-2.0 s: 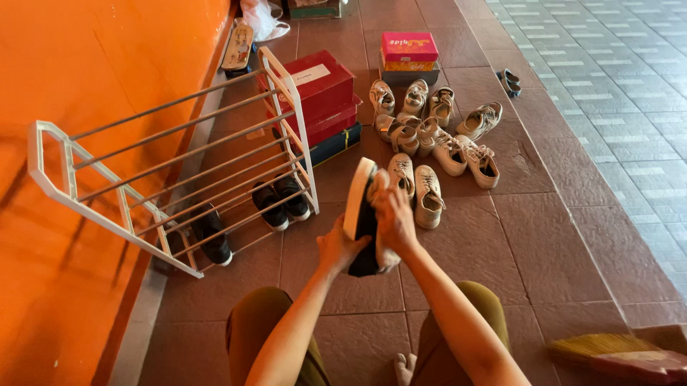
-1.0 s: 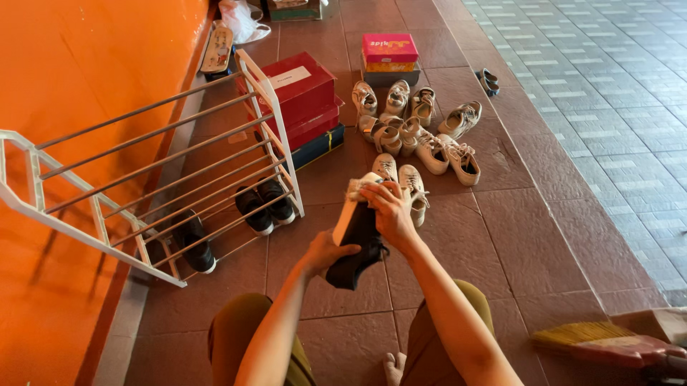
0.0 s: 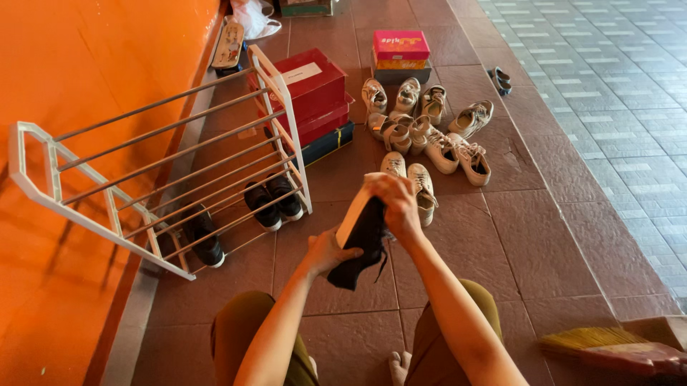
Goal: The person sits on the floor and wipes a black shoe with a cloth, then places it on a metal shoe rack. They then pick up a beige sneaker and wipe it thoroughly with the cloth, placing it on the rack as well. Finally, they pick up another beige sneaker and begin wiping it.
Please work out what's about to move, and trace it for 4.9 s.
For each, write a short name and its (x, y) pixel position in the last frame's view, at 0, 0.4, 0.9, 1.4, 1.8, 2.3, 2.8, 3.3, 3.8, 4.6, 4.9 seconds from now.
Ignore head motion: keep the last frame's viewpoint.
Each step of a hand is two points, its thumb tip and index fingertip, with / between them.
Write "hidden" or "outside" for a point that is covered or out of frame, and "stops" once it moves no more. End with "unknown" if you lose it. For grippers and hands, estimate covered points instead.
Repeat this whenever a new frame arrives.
black sneaker with white sole: (361, 234) (362, 237) (348, 216) (331, 209) (329, 208) (325, 211) (329, 204) (351, 195) (366, 200) (359, 199) (344, 190)
off-white wiping cloth: (375, 180) (375, 182) (371, 243) (354, 269) (355, 274) (383, 244) (363, 244) (370, 239) (377, 231) (371, 257) (355, 243)
left hand: (363, 255)/(352, 225) (363, 258)/(351, 225) (327, 215)/(350, 221) (311, 205)/(343, 205) (310, 206)/(336, 202) (316, 208)/(336, 215) (333, 210)/(334, 213) (353, 213)/(334, 203) (360, 220)/(347, 203) (355, 222)/(340, 202) (340, 210)/(323, 192)
right hand: (386, 194)/(371, 184) (386, 193)/(372, 188) (373, 204)/(369, 183) (359, 227)/(352, 209) (364, 237)/(354, 218) (371, 243)/(370, 227) (374, 231)/(367, 214) (373, 227)/(367, 207) (380, 222)/(376, 196) (374, 225)/(373, 201) (362, 235)/(357, 211)

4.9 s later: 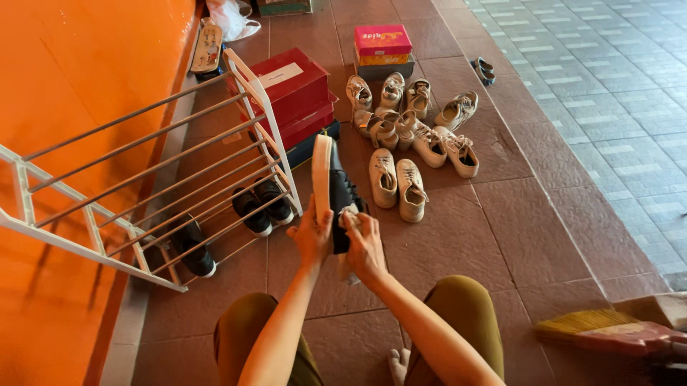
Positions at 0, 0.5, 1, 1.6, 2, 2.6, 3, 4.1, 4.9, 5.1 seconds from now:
black sneaker with white sole: (333, 191) (333, 194) (334, 203) (358, 236) (361, 241) (359, 231) (362, 226) (341, 213) (337, 210) (344, 214)
off-white wiping cloth: (348, 244) (355, 253) (383, 239) (385, 222) (388, 236) (377, 261) (375, 272) (378, 247) (343, 285) (354, 274)
left hand: (330, 211)/(312, 195) (335, 215)/(317, 199) (315, 207)/(335, 203) (342, 230)/(353, 239) (348, 235)/(357, 245) (339, 227)/(353, 237) (340, 223)/(358, 228) (319, 216)/(341, 216) (313, 215)/(335, 215) (320, 216)/(341, 216)
right hand: (354, 235)/(347, 212) (356, 245)/(341, 219) (398, 211)/(393, 193) (384, 204)/(373, 190) (394, 198)/(384, 183) (391, 201)/(392, 180) (393, 201)/(391, 182) (365, 233)/(352, 207) (358, 239)/(348, 217) (361, 239)/(351, 215)

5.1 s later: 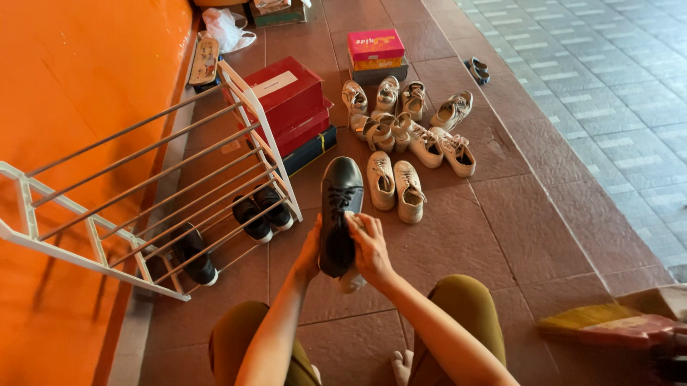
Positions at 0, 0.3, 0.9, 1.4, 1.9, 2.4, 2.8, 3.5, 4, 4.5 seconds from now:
black sneaker with white sole: (340, 214) (330, 209) (314, 214) (306, 227) (294, 288) (249, 244) (230, 224) (221, 224) (220, 231) (220, 231)
off-white wiping cloth: (352, 273) (357, 283) (375, 290) (377, 272) stops
beige lace-up sneaker: (381, 180) (381, 180) (381, 180) (381, 180) (381, 180) (381, 180) (381, 180) (381, 180) (381, 180) (358, 170)
left hand: (316, 217)/(337, 216) (307, 213)/(332, 215) (292, 220)/(313, 215) (304, 234)/(312, 242) (257, 313)/(246, 313) (219, 280)/(217, 269) (212, 268)/(206, 262) (211, 266)/(200, 261) (235, 257)/(218, 253) (303, 229)/(298, 234)
right hand: (357, 238)/(346, 215) (352, 239)/(344, 215) (346, 237)/(340, 211) (312, 259)/(317, 233) (312, 304)/(314, 294) (259, 276)/(263, 266) (239, 257)/(243, 248) (237, 253)/(230, 241) (290, 228)/(302, 231) (379, 207)/(378, 189)

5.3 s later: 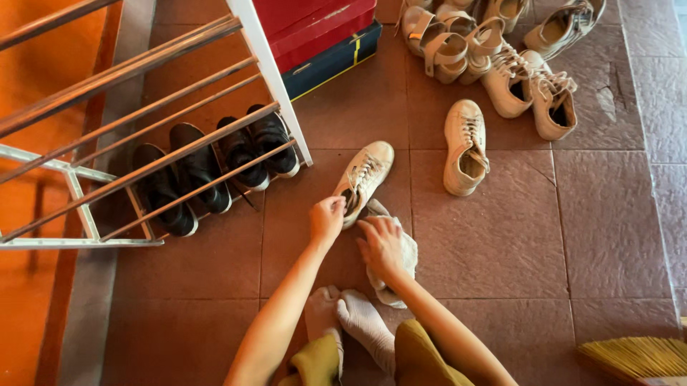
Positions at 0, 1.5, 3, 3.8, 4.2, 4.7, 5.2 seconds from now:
off-white wiping cloth: (395, 255) (371, 188) (385, 212) (354, 184) (415, 225) (364, 220) (428, 263)
beige lace-up sneaker: (362, 181) (366, 190) (356, 196) (338, 203) (354, 232) (337, 312) (341, 335)
left hand: (342, 200)/(343, 198) (366, 218)/(366, 206) (360, 221)/(361, 216) (344, 229)/(342, 222) (346, 219)/(339, 215) (353, 221)/(357, 194) (348, 207)/(351, 193)
right hand: (359, 244)/(360, 222) (389, 220)/(371, 200) (375, 202)/(382, 187) (360, 205)/(354, 187) (415, 217)/(417, 184) (367, 220)/(350, 186) (430, 228)/(436, 196)

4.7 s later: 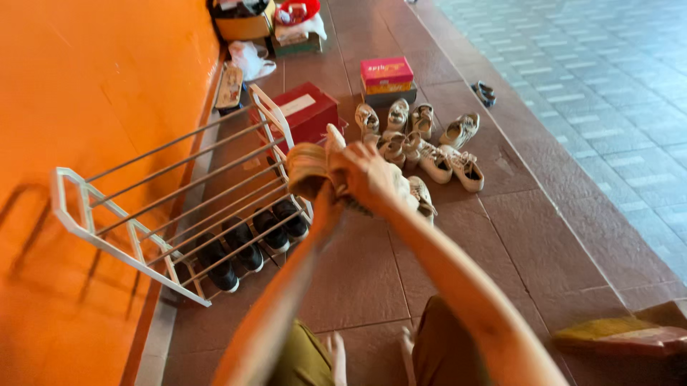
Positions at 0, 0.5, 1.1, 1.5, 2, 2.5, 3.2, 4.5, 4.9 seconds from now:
off-white wiping cloth: (341, 155) (391, 195) (369, 194) (356, 194) (408, 173) (385, 189) (393, 192) (373, 201) (371, 207)
beige lace-up sneaker: (327, 175) (337, 177) (336, 181) (348, 174) (336, 166) (339, 171) (339, 178) (330, 177) (339, 185)
left hand: (345, 198)/(345, 177) (339, 183)/(341, 178) (344, 182)/(359, 177) (337, 171)/(350, 167) (319, 177)/(316, 171) (333, 177)/(340, 172) (350, 197)/(351, 195) (354, 198)/(352, 194) (366, 208)/(362, 188)
right hand: (348, 174)/(334, 150) (392, 183)/(390, 157) (372, 170)/(368, 152) (353, 195)/(341, 176) (402, 160)/(421, 143) (384, 179)/(376, 162) (401, 167)/(402, 148) (374, 180)/(370, 158) (364, 196)/(366, 180)

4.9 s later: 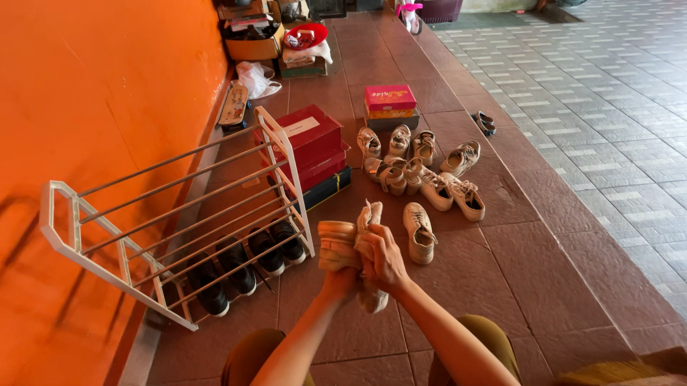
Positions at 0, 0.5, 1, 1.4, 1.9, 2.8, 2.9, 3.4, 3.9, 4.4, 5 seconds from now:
off-white wiping cloth: (371, 259) (371, 252) (369, 268) (355, 244) (365, 261) (366, 243) (353, 241) (354, 250) (357, 254) (383, 297) (370, 279)
left hand: (366, 267)/(362, 248) (356, 259)/(355, 251) (355, 262)/(350, 254) (361, 265)/(358, 259) (354, 259)/(347, 258) (355, 263)/(347, 271) (357, 265)/(350, 272) (355, 253)/(356, 257) (352, 252)/(356, 249) (368, 262)/(379, 255) (361, 253)/(370, 248)
right hand: (364, 250)/(366, 234) (368, 244)/(367, 229) (372, 236)/(378, 221) (351, 263)/(351, 246) (377, 245)/(376, 227) (367, 252)/(370, 231) (359, 259)/(358, 240) (353, 255)/(352, 240) (360, 256)/(354, 241) (379, 236)/(375, 227) (385, 235)/(382, 224)

